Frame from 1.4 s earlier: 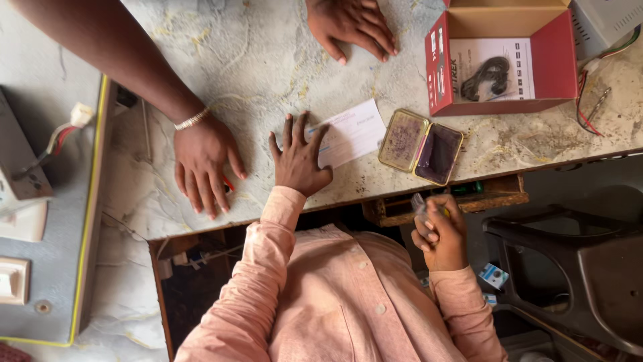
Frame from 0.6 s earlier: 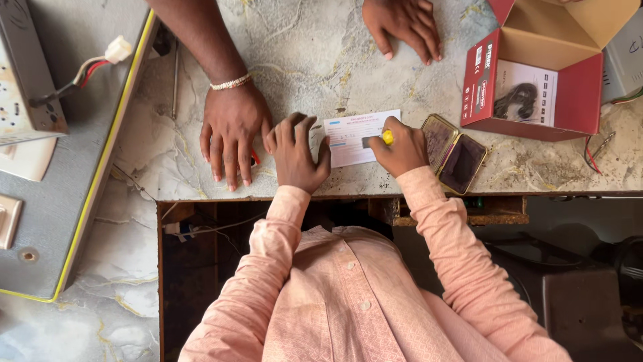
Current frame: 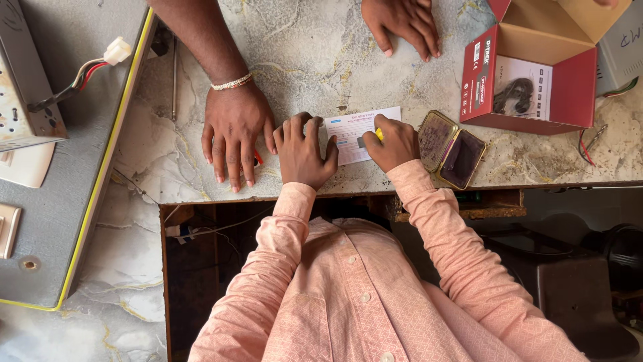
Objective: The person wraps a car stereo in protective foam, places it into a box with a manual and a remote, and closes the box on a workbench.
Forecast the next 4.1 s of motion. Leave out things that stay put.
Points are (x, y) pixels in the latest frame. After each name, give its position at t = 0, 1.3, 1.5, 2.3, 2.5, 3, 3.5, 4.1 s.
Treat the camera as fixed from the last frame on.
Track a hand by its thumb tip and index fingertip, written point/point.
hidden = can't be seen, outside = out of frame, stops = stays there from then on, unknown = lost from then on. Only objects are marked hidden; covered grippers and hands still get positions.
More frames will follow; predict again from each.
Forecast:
rubber stamp with yellow knob: (372, 138) (399, 184) (394, 135) (389, 97) stops
white warranty card: (360, 135) (360, 135) (340, 159) (373, 162) (474, 171) (593, 57) (576, 64) (531, 62)
left hand: (334, 138)/(319, 120) (306, 146)/(278, 117) (330, 187)/(297, 131) (328, 168)/(321, 155) (419, 171)/(412, 159) (534, 67)/(536, 58) (507, 86)/(514, 78) (475, 74)/(481, 56)
right hand: (370, 133)/(378, 133) (394, 170)/(402, 170) (380, 139)/(395, 126) (497, 208)/(492, 206) (552, 199)/(545, 196) (603, 127)/(597, 125) (581, 191)/(578, 188) (617, 109)/(615, 104)

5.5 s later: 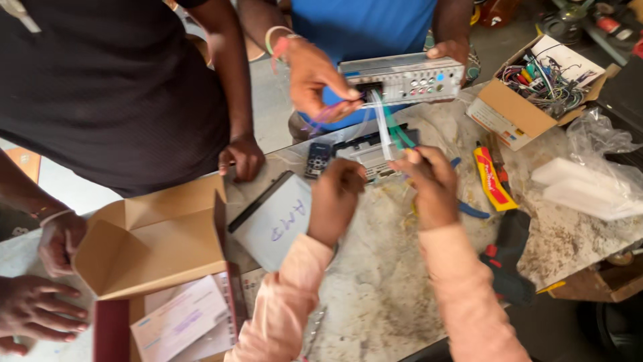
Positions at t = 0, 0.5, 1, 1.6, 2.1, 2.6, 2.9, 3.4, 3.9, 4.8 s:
black connector with coloured wires: (410, 186) (369, 168) (368, 150) (389, 148) (383, 143) (387, 162) (411, 188) (337, 328) outside (208, 322)
silver car stereo with blue sticker: (402, 80) (402, 80) (414, 76) (412, 92) (393, 89) (399, 101) (401, 109) (373, 209) (268, 286) (263, 253)
left hand: (355, 177)/(360, 173) (322, 93)/(329, 91) (357, 57)/(364, 63) (356, 80)/(359, 76) (353, 79)/(353, 76) (362, 105)/(321, 78) (376, 125)/(328, 94) (300, 347)/(220, 253) outside outside
right hand: (406, 163)/(409, 154) (377, 122)/(371, 127) (388, 109)/(376, 115) (396, 114)/(388, 118) (381, 117)/(378, 118) (512, 164)/(505, 164) (461, 121)/(452, 128) (437, 180)/(421, 165) (311, 288)/(301, 253) (308, 272)/(297, 240)

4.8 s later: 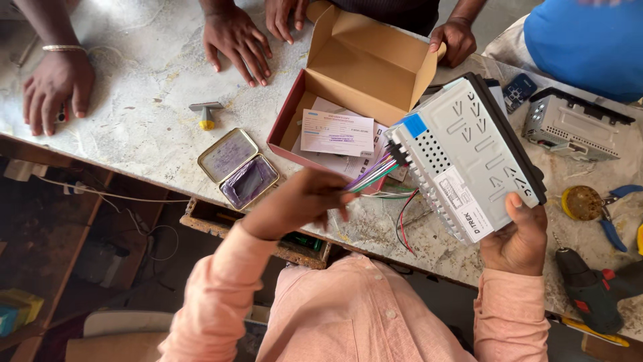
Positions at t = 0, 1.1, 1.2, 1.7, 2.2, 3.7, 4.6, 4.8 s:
black connector with coloured wires: (378, 171) (423, 206) stops
silver car stereo with blue sticker: (465, 158) (494, 263) stops
wooden tool drawer: (256, 233) (256, 282) (250, 281) (246, 286) stops
blue-handled wire cutter: hidden hidden hidden hidden hidden (403, 262) (498, 285) (487, 281)
left hand: (355, 195)/(361, 195) (316, 298)/(307, 282) (312, 317)/(303, 306) (268, 279)/(266, 280) (238, 242)/(233, 236) (370, 268)/(362, 256) (251, 245)/(228, 245) (388, 247)/(385, 241)
right hand: (511, 200)/(507, 170) (483, 273)/(464, 278) (468, 279)/(458, 283) (393, 323)/(393, 317) (429, 340)/(430, 330) (436, 282)/(433, 258) (493, 293)/(505, 282) (479, 283)/(486, 267)

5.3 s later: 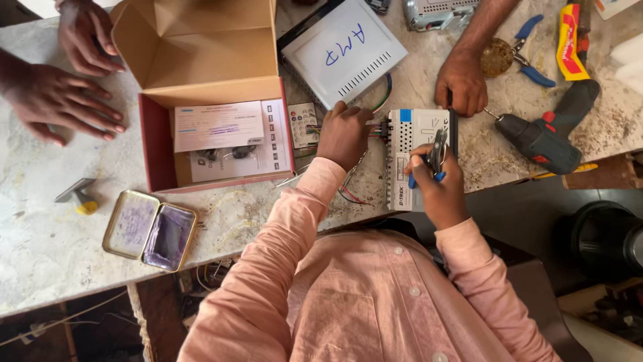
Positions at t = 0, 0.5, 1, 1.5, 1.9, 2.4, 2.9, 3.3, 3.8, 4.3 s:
black connector with coloured wires: (374, 132) (359, 127) (352, 124) (356, 127) (368, 113) (382, 107) (387, 99) (378, 107) (369, 108) (363, 120)
blue-handled wire cutter: (432, 163) (430, 166) (429, 164) (425, 165) (437, 155) (406, 112) (407, 109) (401, 114) (413, 97) (407, 100)
left hand: (370, 124)/(368, 115) (341, 137)/(344, 134) (315, 136)/(320, 119) (332, 121)/(340, 117) (371, 122)/(370, 105) (386, 114)/(390, 109) (382, 104)/(385, 106) (393, 111)/(369, 114) (383, 95)/(373, 98) (365, 98)/(367, 90)
right hand: (414, 158)/(412, 155) (414, 160)/(417, 153) (415, 164)/(418, 152) (411, 167)/(415, 154) (426, 155)/(427, 140) (419, 136)/(414, 103) (412, 128)/(408, 98) (412, 127)/(400, 108) (418, 121)/(427, 89) (411, 125)/(413, 96)

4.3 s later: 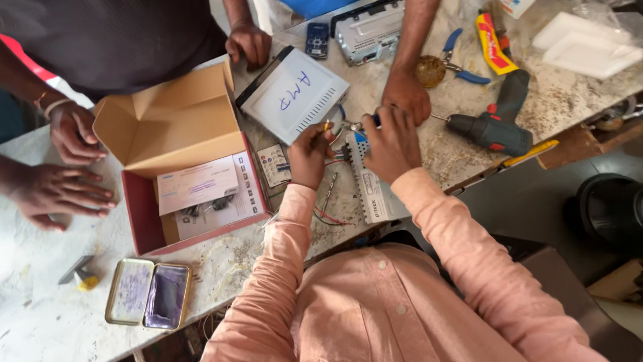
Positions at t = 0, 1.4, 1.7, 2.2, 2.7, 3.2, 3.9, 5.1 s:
black connector with coloured wires: (332, 151) (344, 149) (349, 143) (351, 146) (351, 148) (326, 160) (322, 159) (346, 153)
blue-handled wire cutter: (362, 125) (385, 153) (372, 140) (373, 146) (369, 144) (387, 133) (371, 118) (367, 149)
left hand: (327, 132)/(328, 124) (352, 138)/(347, 139) (354, 144)/(354, 139) (365, 150)/(351, 148) (366, 140)/(347, 155) (333, 162)/(312, 143) (336, 177)/(337, 173) (363, 149)/(344, 151)
right hand: (373, 145)/(366, 120) (387, 165)/(386, 132) (387, 164)/(379, 136) (388, 163)/(378, 142) (381, 154)/(374, 141) (379, 150)/(377, 130) (363, 127)/(367, 105) (381, 163)/(369, 141)

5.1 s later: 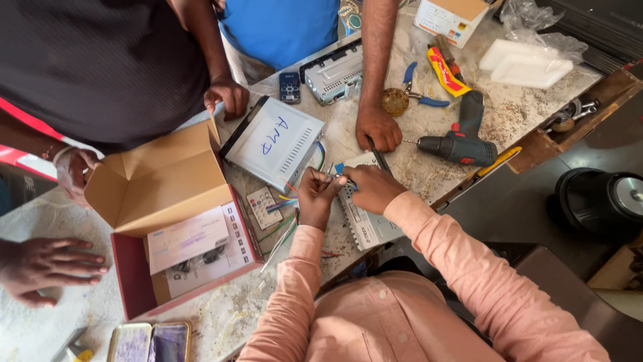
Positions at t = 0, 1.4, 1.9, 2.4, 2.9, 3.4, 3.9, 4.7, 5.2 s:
black connector with coloured wires: (327, 185) (312, 200) stops
blue-handled wire cutter: (344, 179) (317, 118) (326, 117) (335, 115) (345, 113) (348, 117) stops
left hand: (341, 179)/(324, 183) (332, 201)/(321, 186) (348, 116)/(344, 112) (358, 121)/(351, 116) (376, 184)/(364, 170) (357, 187)/(347, 174) (421, 77)/(417, 71) outside outside
right hand: (360, 190)/(346, 171) (325, 142)/(323, 116) (329, 144)/(331, 119) (330, 153)/(329, 128) (334, 143)/(336, 116) (320, 145)/(331, 112) (446, 75)/(448, 65) (455, 92)/(457, 86) outside

